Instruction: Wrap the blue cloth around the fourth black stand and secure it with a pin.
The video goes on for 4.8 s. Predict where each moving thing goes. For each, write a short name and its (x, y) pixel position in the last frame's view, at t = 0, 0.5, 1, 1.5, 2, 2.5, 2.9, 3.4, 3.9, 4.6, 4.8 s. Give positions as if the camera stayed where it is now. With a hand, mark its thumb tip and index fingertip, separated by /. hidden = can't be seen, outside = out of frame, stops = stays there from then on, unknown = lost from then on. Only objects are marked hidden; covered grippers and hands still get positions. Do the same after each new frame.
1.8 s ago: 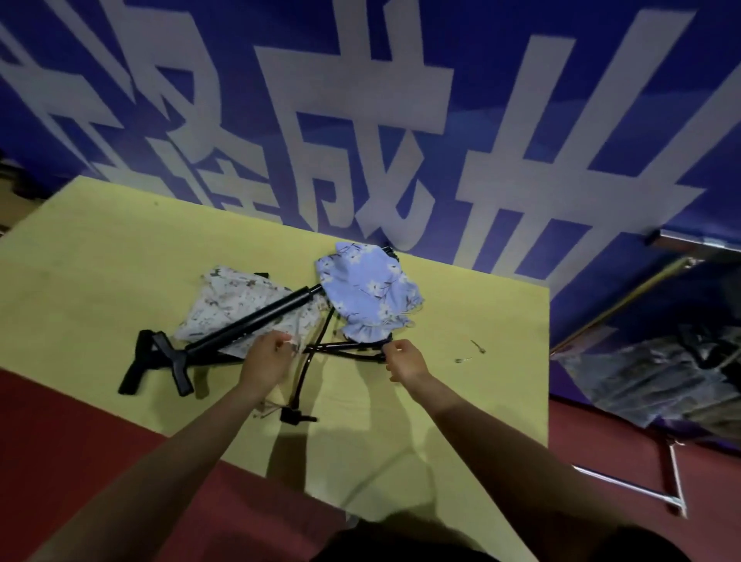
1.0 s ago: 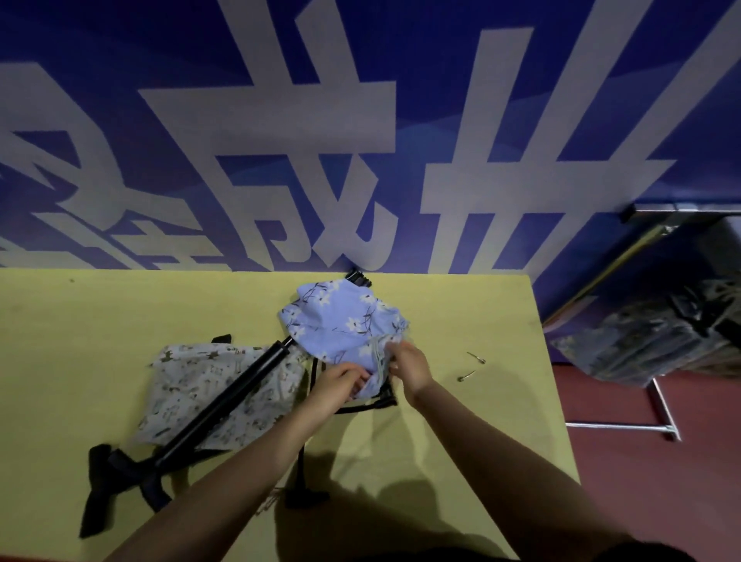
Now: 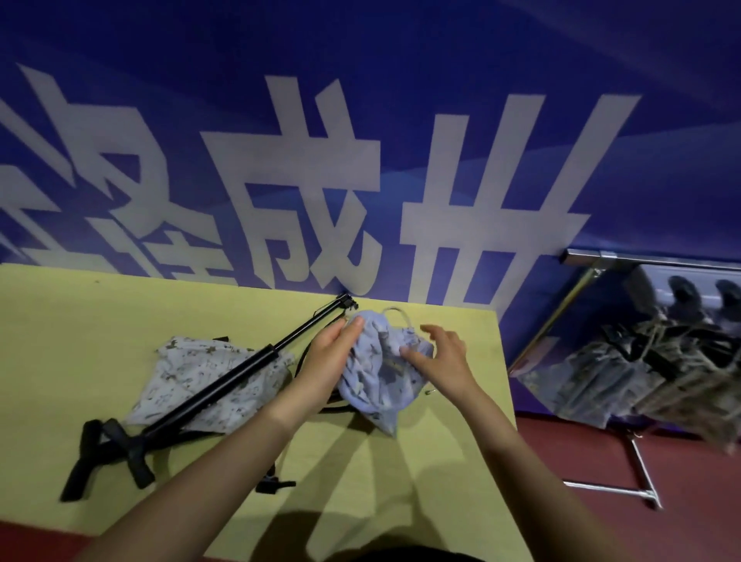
blue floral drawstring bag: (380, 369) (338, 365) (361, 378) (349, 397) (358, 407) (340, 409) (315, 424) (320, 444) (368, 434) (389, 433) (389, 433)
left hand: (361, 320)/(374, 328) (279, 312)/(299, 321) (313, 326)/(336, 318) (343, 333)/(359, 348) (364, 358)/(381, 364) (324, 356)/(339, 363) (294, 368)/(311, 372) (274, 418)/(295, 421) (323, 406)/(336, 407) (248, 381)/(237, 382) (254, 390)/(243, 394)
right hand: (402, 353)/(414, 341) (392, 350)/(392, 361) (401, 355)/(384, 359) (442, 387)/(446, 384) (428, 395)/(427, 394) (381, 372)/(387, 388) (325, 405)/(328, 414) (339, 425)/(344, 437) (377, 416)/(399, 421) (361, 362)/(352, 387) (355, 358)/(347, 383)

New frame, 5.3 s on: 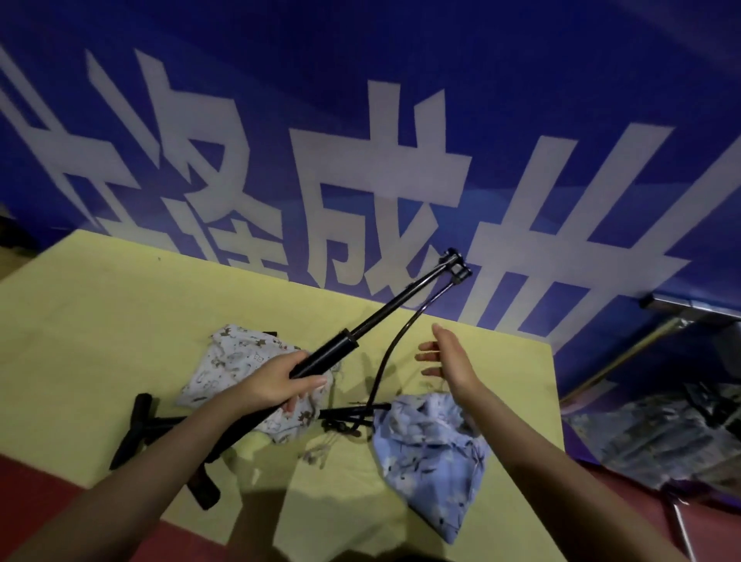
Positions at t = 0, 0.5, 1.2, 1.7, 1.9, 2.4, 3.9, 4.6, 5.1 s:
black hand pump with hose: (292, 379) (314, 395) (311, 414) (329, 431) (331, 435) (341, 436) (313, 370) (324, 324) (336, 316)
left hand: (323, 380)/(321, 373) (339, 394)/(334, 403) (331, 416)/(319, 427) (348, 398)/(342, 440) (348, 401)/(343, 447) (362, 394)/(354, 431) (293, 298)/(309, 318) (320, 267)/(316, 275) (312, 266)/(337, 280)
right hand: (432, 328)/(424, 333) (509, 279)/(505, 279) (498, 293)/(501, 304) (490, 310)/(463, 323) (467, 330)/(442, 334) (440, 359)/(411, 352) (377, 380)/(364, 403) (405, 363)/(392, 363) (383, 387)/(386, 389)

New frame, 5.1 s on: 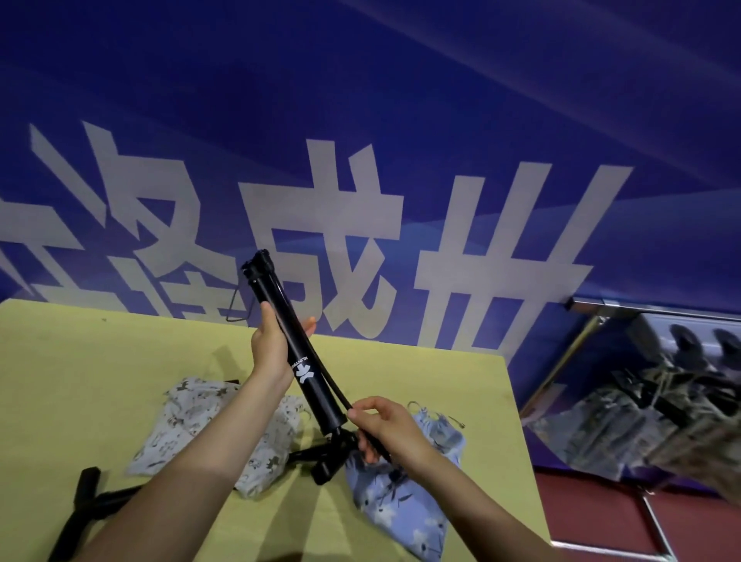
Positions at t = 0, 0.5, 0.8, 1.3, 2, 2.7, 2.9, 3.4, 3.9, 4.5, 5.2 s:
blue floral drawstring bag: (408, 489) (408, 489) (408, 489) (408, 489) (408, 489) (408, 489) (408, 489) (408, 489) (408, 489) (412, 480) (383, 462)
black hand pump with hose: (296, 351) (307, 344) (318, 335) (333, 354) (385, 363) (439, 391) (430, 402) (451, 414) (491, 398) (496, 390) (450, 406)
left hand: (269, 305)/(294, 317) (274, 296)/(296, 306) (284, 284)/(306, 291) (310, 314)/(319, 323) (350, 341)/(340, 344) (331, 409)/(345, 461) (352, 399)/(364, 435) (428, 422)/(417, 452) (411, 404)/(419, 414) (403, 434)/(386, 421) (382, 398)/(379, 397)
right hand: (347, 414)/(351, 415) (363, 419)/(380, 442) (373, 413)/(368, 431) (404, 408)/(401, 415) (486, 399)/(491, 420) (478, 366)/(478, 369) (473, 370)/(473, 376) (476, 386)/(467, 391) (477, 397)/(473, 402) (476, 395)/(476, 397) (424, 423)/(425, 423)

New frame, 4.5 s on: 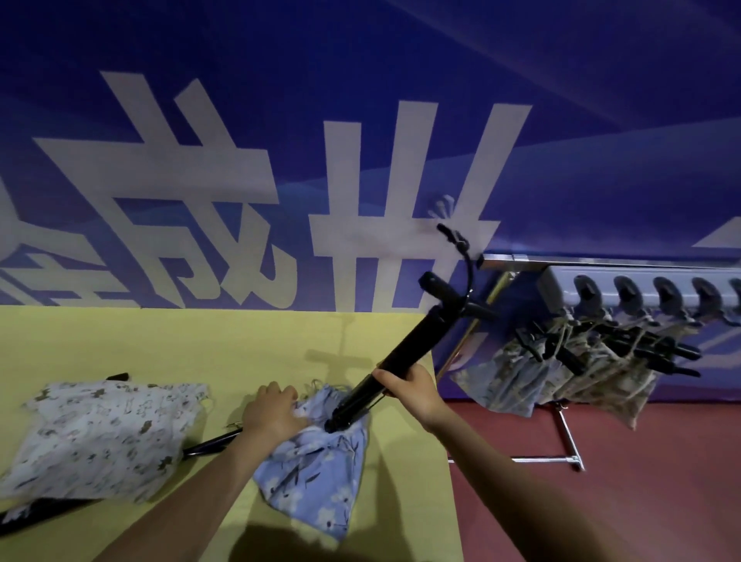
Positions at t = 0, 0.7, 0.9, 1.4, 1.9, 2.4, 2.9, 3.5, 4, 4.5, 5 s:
blue floral drawstring bag: (315, 461) (268, 460) (253, 477) (205, 482) (225, 526) (232, 492) (199, 474) (208, 520) (223, 534) (214, 520) (219, 524)
black hand pump with hose: (397, 364) (343, 391) (321, 399) (277, 408) (216, 416) (181, 413) (145, 428) (169, 465) (184, 474) (189, 467) (187, 458)
left hand: (309, 414)/(294, 401) (270, 389)/(275, 383) (261, 419)/(262, 407) (183, 412)/(214, 414) (138, 357)/(178, 350) (92, 352)/(134, 375) (82, 369)/(118, 367) (178, 426)/(192, 409) (192, 450)/(196, 438) (196, 438)/(199, 419) (162, 433)/(187, 404)
right hand: (376, 372)/(376, 373) (313, 413)/(318, 411) (293, 421)/(295, 416) (246, 436)/(249, 424) (219, 452)/(245, 440) (257, 413)/(271, 414) (277, 413)/(289, 437) (252, 413)/(234, 427) (253, 411)/(261, 431) (281, 364)/(272, 375) (273, 377)/(265, 402)

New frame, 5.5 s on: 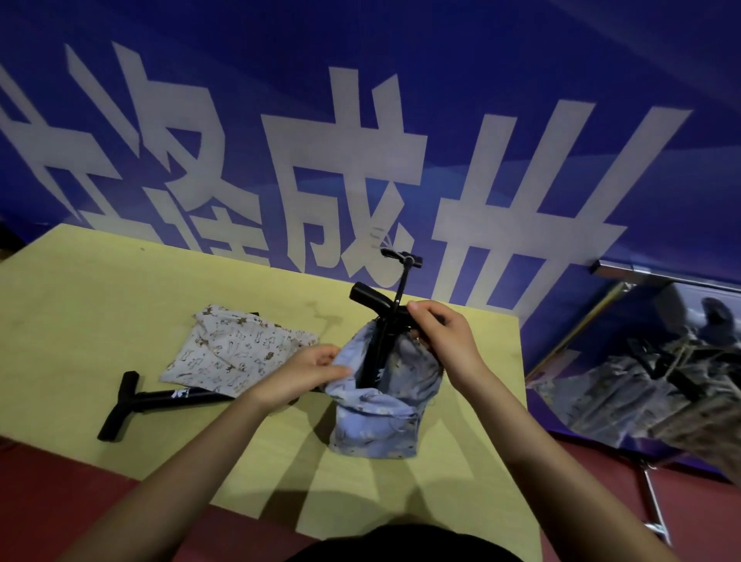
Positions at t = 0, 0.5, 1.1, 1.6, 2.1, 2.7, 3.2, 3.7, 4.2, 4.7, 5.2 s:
blue floral drawstring bag: (380, 396) (368, 392) (369, 393) (365, 381) (363, 387) (354, 395) (355, 387) (348, 396) (339, 397) (338, 377) (335, 376)
black hand pump with hose: (379, 350) (388, 343) (387, 342) (379, 344) (376, 352) (362, 355) (357, 344) (342, 344) (336, 344) (327, 332) (342, 325)
left hand: (353, 369)/(354, 367) (323, 306)/(335, 284) (331, 325)/(332, 340) (339, 287)/(355, 268) (327, 290)/(342, 279) (327, 300)/(327, 269) (331, 295)/(338, 316) (320, 288)/(350, 303) (318, 278)/(321, 280) (311, 270)/(319, 280) (328, 264)/(337, 278)
right hand: (410, 304)/(402, 315) (422, 300)/(413, 312) (420, 304)/(408, 306) (417, 301)/(398, 306) (404, 322)/(388, 310) (389, 320)/(381, 309) (387, 303)/(384, 311) (365, 313)/(353, 325) (357, 313)/(355, 342) (385, 283)/(385, 289) (369, 275)/(359, 280)

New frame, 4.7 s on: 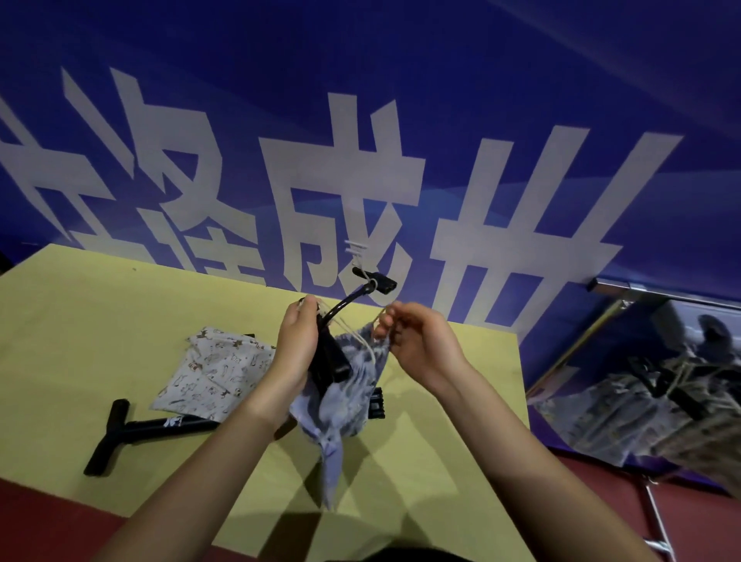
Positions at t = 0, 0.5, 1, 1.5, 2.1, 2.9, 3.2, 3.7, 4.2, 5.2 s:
blue floral drawstring bag: (340, 406) (338, 405) (338, 416) (378, 401) (631, 413) outside outside outside outside outside
black hand pump with hose: (328, 357) (343, 349) (360, 348) (395, 345) (589, 377) outside outside outside outside outside
left hand: (311, 294)/(319, 303) (328, 287)/(337, 301) (346, 284)/(348, 287) (378, 283)/(379, 286) (570, 304)/(568, 307) outside outside outside outside outside
right hand: (388, 308)/(388, 314) (373, 301)/(363, 307) (376, 327)/(379, 342) (430, 305)/(428, 315) (642, 307)/(652, 322) outside outside outside outside outside

